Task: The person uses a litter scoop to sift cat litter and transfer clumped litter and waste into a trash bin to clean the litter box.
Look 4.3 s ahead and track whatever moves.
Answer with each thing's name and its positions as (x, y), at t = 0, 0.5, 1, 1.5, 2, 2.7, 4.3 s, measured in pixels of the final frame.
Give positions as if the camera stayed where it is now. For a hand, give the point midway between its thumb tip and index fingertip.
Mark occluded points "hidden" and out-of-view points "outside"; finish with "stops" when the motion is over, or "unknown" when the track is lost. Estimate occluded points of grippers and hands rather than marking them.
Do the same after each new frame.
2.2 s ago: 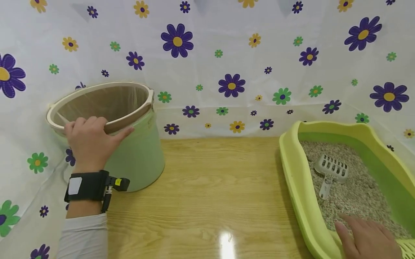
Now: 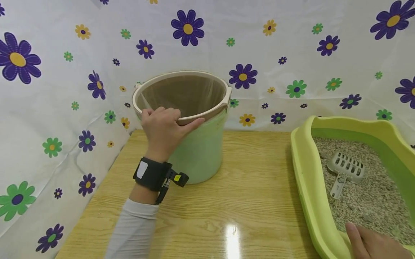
green trash bin with beige rim: (186, 127) (197, 128) (210, 129) (228, 131) (241, 133) (254, 133) (252, 135)
white slotted litter scoop: (344, 170) (344, 170) (344, 170) (344, 170) (344, 170) (344, 170) (375, 180)
left hand: (184, 125) (197, 127) (211, 129) (230, 133) (244, 136) (257, 138) (256, 138)
right hand: (335, 228) (337, 229) (336, 228) (339, 229) (339, 230) (333, 224) (369, 165)

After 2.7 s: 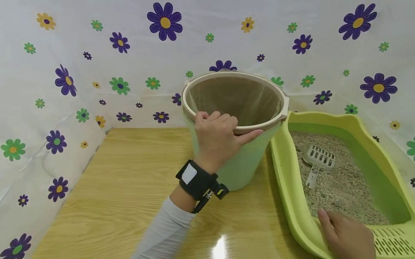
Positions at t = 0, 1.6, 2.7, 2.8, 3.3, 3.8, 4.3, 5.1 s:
white slotted litter scoop: (318, 161) (343, 170) (329, 164) (324, 162) (306, 155) (306, 147) (303, 148) (323, 135)
right hand: (307, 213) (338, 157) (330, 162) (325, 159) (306, 162) (301, 160) (298, 156) (318, 155)

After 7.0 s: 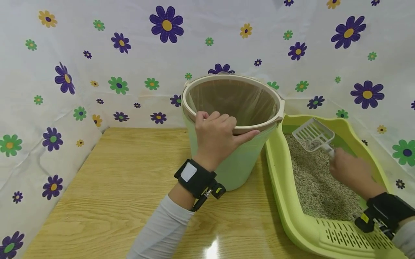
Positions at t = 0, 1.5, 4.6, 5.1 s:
white slotted litter scoop: (316, 138) (310, 142) hidden (301, 160)
right hand: (318, 160) (310, 158) unknown

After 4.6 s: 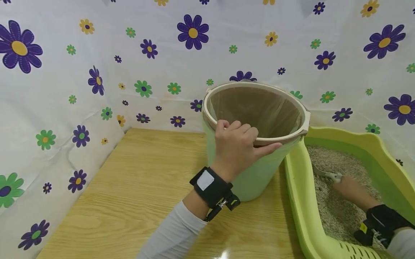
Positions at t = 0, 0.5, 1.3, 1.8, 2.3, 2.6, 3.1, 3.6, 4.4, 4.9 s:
white slotted litter scoop: hidden (324, 174) (343, 162) (353, 154) (363, 147) (368, 142) (378, 132) (360, 157) (337, 155) hidden

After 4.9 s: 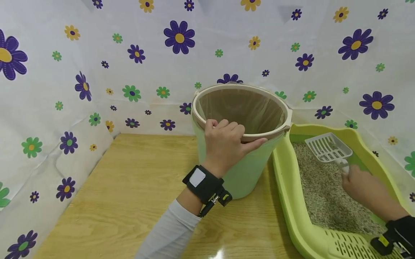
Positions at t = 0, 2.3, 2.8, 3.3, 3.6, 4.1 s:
white slotted litter scoop: hidden hidden hidden (307, 168) (316, 156) (337, 144)

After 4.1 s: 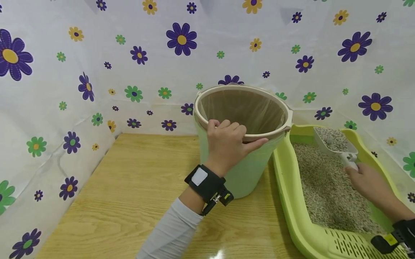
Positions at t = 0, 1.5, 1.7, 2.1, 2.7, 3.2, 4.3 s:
white slotted litter scoop: (337, 145) (351, 125) (351, 126) (358, 121) (333, 159) (314, 157) hidden
right hand: (332, 169) (344, 156) (343, 156) (348, 152) (335, 180) (319, 175) unknown

